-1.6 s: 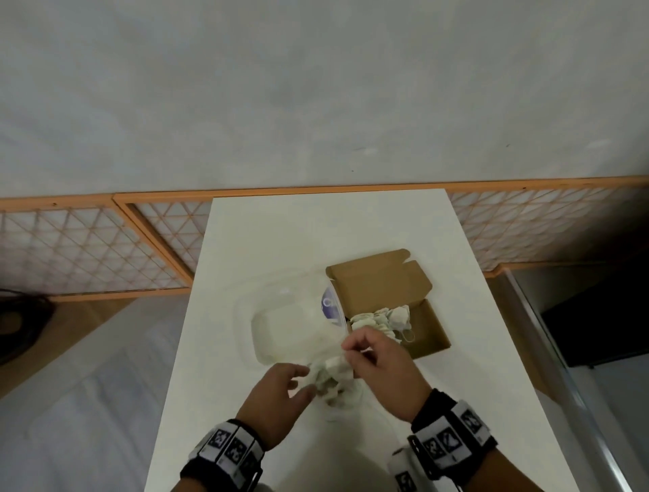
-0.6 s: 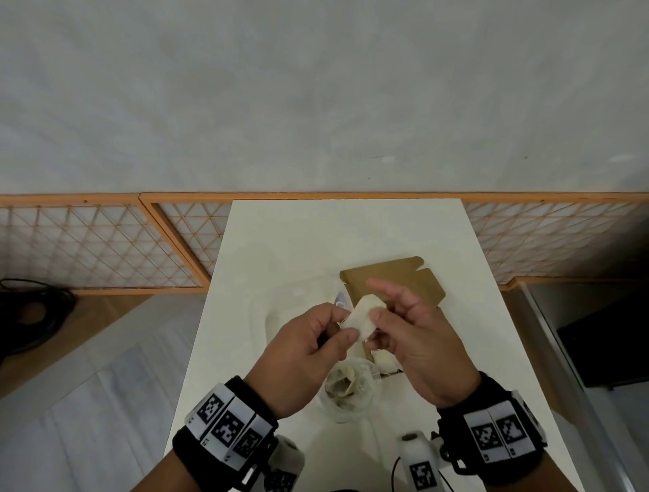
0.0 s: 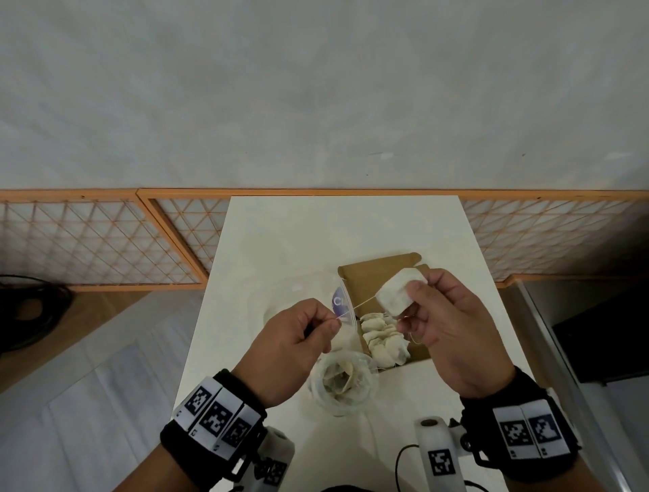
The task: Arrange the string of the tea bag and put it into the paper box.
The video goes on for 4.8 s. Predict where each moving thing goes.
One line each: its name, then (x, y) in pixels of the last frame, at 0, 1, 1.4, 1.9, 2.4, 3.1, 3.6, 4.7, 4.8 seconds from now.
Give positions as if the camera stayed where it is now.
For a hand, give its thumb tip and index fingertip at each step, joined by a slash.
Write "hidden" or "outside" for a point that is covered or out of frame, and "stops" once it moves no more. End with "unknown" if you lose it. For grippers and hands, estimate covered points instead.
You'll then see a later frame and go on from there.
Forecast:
white tea bag: (400, 290) (396, 293) (334, 319) (335, 326) (335, 314) (334, 316) (297, 333) (315, 356) (328, 359)
left hand: (333, 323)/(333, 335) (320, 297)/(336, 295) (318, 252)/(328, 242) (304, 256)/(293, 237) (330, 293)/(335, 296) (334, 303)/(338, 302) (299, 322)/(293, 299) (313, 342)/(315, 340) (329, 342)/(327, 339)
right hand: (413, 286)/(406, 287) (408, 284)/(400, 281) (321, 355)/(330, 320) (343, 321)/(342, 339) (343, 315)/(333, 316) (348, 310)/(354, 250) (337, 377)/(332, 375) (369, 320)/(368, 309) (369, 314)/(369, 312)

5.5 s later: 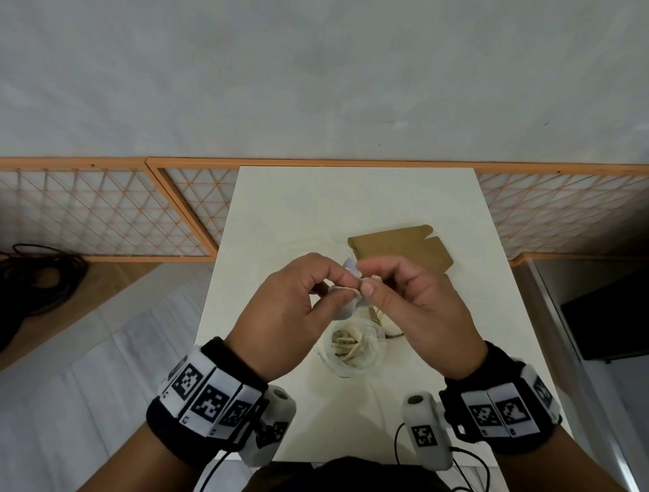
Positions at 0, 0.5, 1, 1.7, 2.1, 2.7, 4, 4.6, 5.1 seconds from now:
white tea bag: (345, 305) (352, 316) (357, 303) (431, 306) (416, 294) hidden hidden hidden hidden
white tea bag: (368, 294) (360, 299) (369, 303) (433, 305) (418, 293) hidden hidden hidden hidden
white tea bag: hidden hidden hidden hidden hidden hidden (352, 325) (345, 330) (310, 328)
left hand: (347, 294)/(355, 291) (352, 298)/(351, 291) (357, 300)/(356, 286) (323, 332)/(322, 325) (318, 335)/(316, 329) (322, 341)/(319, 340) (351, 338)/(349, 324) (353, 334)/(350, 330) (313, 333)/(316, 315)
right hand: (369, 284)/(362, 269) (369, 281)/(367, 282) (357, 313)/(355, 306) (433, 307)/(439, 309) (422, 294)/(423, 289) (402, 296)/(402, 290) (364, 322)/(359, 322) (358, 316)/(351, 301) (352, 319)/(350, 314)

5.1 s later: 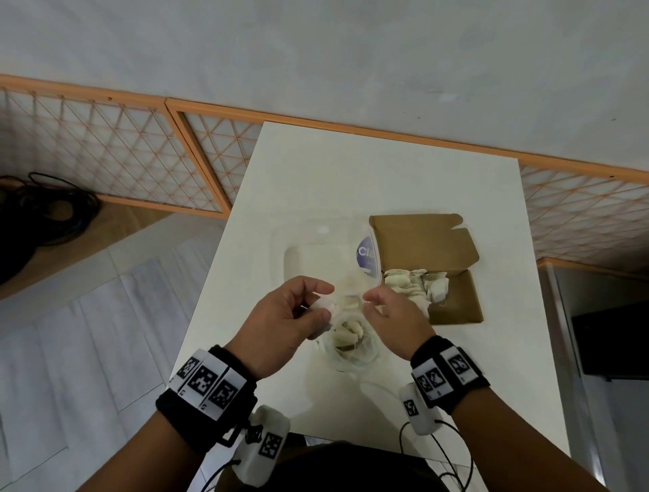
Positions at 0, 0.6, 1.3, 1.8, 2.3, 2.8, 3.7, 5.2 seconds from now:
white tea bag: (321, 308) (305, 316) (298, 309) (285, 317) (314, 302) (331, 283) (390, 308) (380, 281)
white tea bag: hidden hidden hidden hidden (349, 282) (388, 260) (433, 290) (387, 275)
left hand: (324, 314)/(330, 295) (307, 318)/(315, 314) (302, 302)/(302, 310) (292, 313)/(289, 320) (326, 289)/(326, 272) (350, 300)/(353, 299) (417, 321)/(428, 317) (382, 276)/(384, 250)
right hand: (364, 303)/(363, 297) (353, 313)/(362, 325) (338, 300)/(340, 307) (355, 297)/(344, 295) (377, 279)/(362, 268) (435, 247)/(424, 220) (503, 218)/(478, 211) (388, 295)/(378, 286)

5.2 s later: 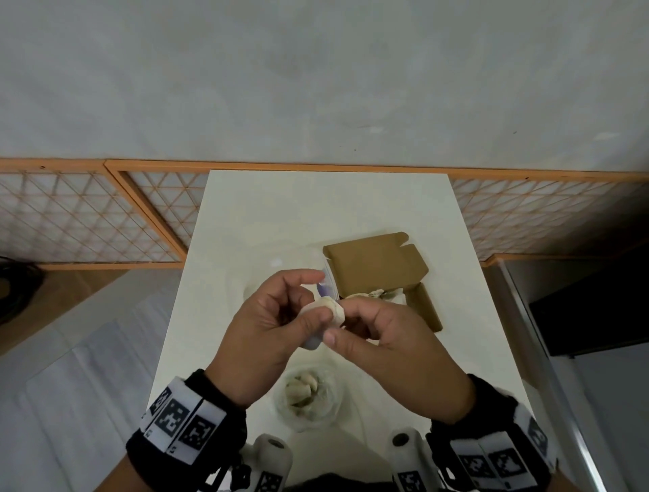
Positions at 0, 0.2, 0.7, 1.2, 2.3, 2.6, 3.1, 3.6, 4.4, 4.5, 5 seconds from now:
white tea bag: (322, 319) (335, 321) (422, 312) (398, 312) hidden hidden hidden hidden hidden hidden hidden
white tea bag: (329, 311) (343, 314) (424, 309) (399, 310) hidden hidden hidden hidden hidden hidden hidden
white tea bag: hidden hidden hidden hidden hidden (335, 340) (340, 341) (330, 332) (283, 331) (279, 330) (319, 326)
clear plastic bag of tea bags: (306, 396) (306, 396) (315, 393) (313, 394) (324, 360) (330, 365) (322, 370) stops
left hand: (325, 313)/(323, 287) (337, 318)/(334, 308) (312, 378)/(310, 368) (307, 390)/(305, 379) (317, 368)/(315, 337) (331, 370)/(323, 334) (339, 332)/(351, 318) (330, 312)/(336, 319) (281, 306)/(287, 312) (277, 306)/(284, 312) (319, 311)/(320, 321)
right hand: (331, 330)/(320, 324) (343, 327)/(340, 333) (430, 310)/(422, 310) (404, 308)/(407, 310) (332, 360)/(332, 363) (344, 340)/(345, 341) (356, 324)/(350, 322) (364, 302)/(354, 301) (320, 361)/(323, 362) (326, 354)/(331, 359) (370, 292)/(355, 297)

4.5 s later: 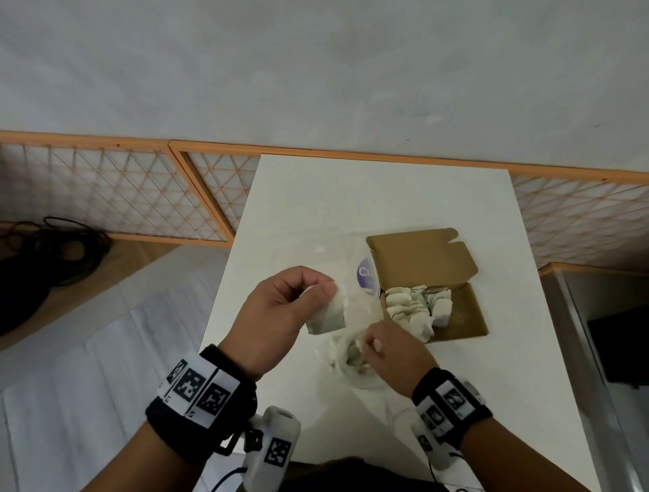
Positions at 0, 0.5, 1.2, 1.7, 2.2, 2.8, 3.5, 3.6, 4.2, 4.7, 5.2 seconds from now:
white tea bag: (326, 311) (368, 311) (381, 309) (361, 304) (339, 319) (328, 317) (365, 351) (371, 357) (375, 355) (382, 361) (385, 348)
white tea bag: hidden (406, 293) (400, 285) (368, 298) (346, 317) (334, 315) (372, 349) (377, 356) (383, 354) (390, 360) (392, 346)
white tea bag: hidden hidden hidden hidden hidden (359, 344) (396, 302) (398, 302) (402, 310) (406, 310) (436, 296)
left hand: (326, 288)/(331, 294) (368, 297)/(369, 307) (380, 289)/(389, 290) (360, 281)/(360, 280) (341, 297)/(343, 294) (342, 296)/(334, 268) (377, 327)/(380, 320) (384, 329)/(389, 323) (380, 334)/(385, 326) (390, 343)/(394, 333) (399, 326)/(409, 324)
right hand: (363, 343)/(368, 349) (421, 284)/(405, 288) (403, 293)/(398, 269) (391, 315)/(381, 305) (367, 343)/(365, 339) (374, 333)/(366, 314) (410, 307)/(397, 277) (412, 309)/(396, 282) (421, 303)/(408, 293) (430, 300)/(420, 307) (456, 288)/(454, 294)

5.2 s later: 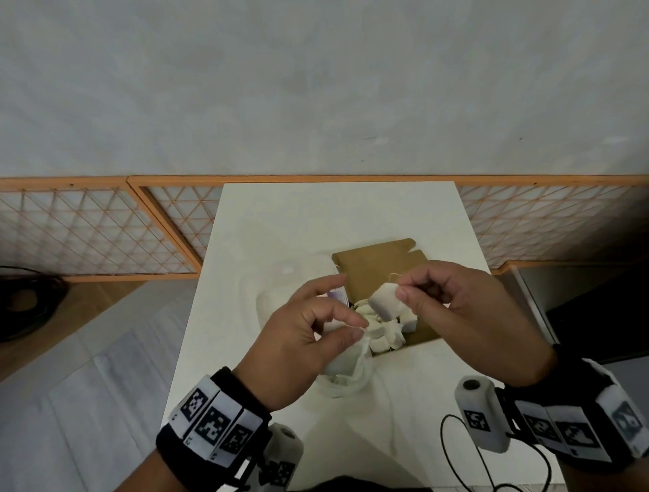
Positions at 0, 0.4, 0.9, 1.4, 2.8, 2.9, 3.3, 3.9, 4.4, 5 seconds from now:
white tea bag: (346, 355) (364, 339) (347, 323) (307, 332) (341, 352) (354, 340) (381, 337) (372, 330) (363, 337) (349, 339)
white tea bag: (352, 353) (368, 337) (350, 321) (311, 328) (347, 350) (357, 337) (384, 335) (374, 328) (367, 334) (353, 336)
white tea bag: (385, 301) (381, 325) (356, 317) (310, 322) (350, 342) (358, 333) (384, 330) (375, 326) (370, 329) (356, 331)
white tea bag: hidden hidden hidden hidden (381, 323) (390, 321) (408, 324) (381, 327) (375, 324) (359, 324)
left hand: (357, 333)/(365, 330) (371, 323)/(379, 316) (351, 319)/(354, 305) (311, 324)/(312, 321) (344, 333)/(342, 342) (363, 336)/(359, 341) (381, 328)/(385, 325) (378, 328)/(381, 335) (372, 323)/(378, 319) (353, 321)/(357, 294)
right hand: (402, 291)/(400, 297) (391, 300)/(370, 295) (377, 308)/(341, 294) (342, 341)/(331, 340) (386, 332)/(376, 322) (389, 330)/(381, 320) (395, 323)/(394, 319) (387, 330)/(382, 324) (384, 316)/(371, 307) (369, 330)/(366, 276)

